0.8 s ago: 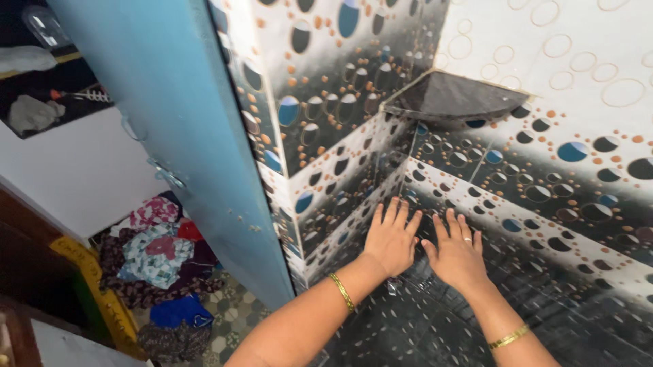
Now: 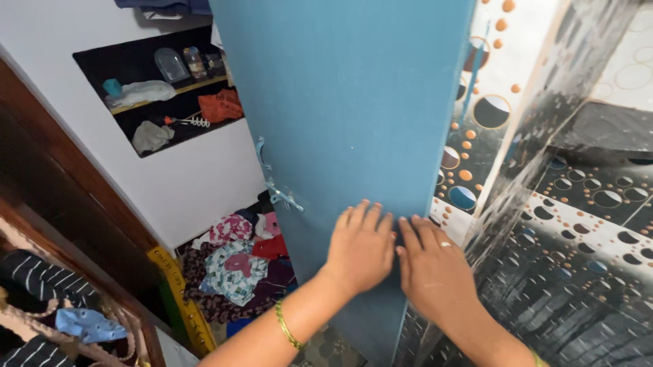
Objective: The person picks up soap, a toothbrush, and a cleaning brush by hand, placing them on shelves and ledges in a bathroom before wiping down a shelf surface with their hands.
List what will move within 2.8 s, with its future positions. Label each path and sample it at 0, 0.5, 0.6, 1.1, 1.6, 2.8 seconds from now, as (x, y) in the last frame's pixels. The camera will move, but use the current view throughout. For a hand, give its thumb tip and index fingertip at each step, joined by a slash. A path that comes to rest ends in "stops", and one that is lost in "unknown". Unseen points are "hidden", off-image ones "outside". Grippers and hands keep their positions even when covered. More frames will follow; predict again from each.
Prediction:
blue door: (352, 143) (352, 143) (352, 143) (379, 122) (377, 130) (351, 85)
left hand: (391, 238)/(387, 213) (339, 185)/(328, 165) (335, 181)/(324, 161) (313, 145)/(306, 130) (306, 135)/(306, 112) (310, 106)/(311, 75)
right hand: (402, 250)/(406, 219) (350, 197)/(351, 167) (346, 191)/(346, 161) (324, 162)/(323, 135) (328, 148)/(323, 122) (324, 118)/(330, 85)

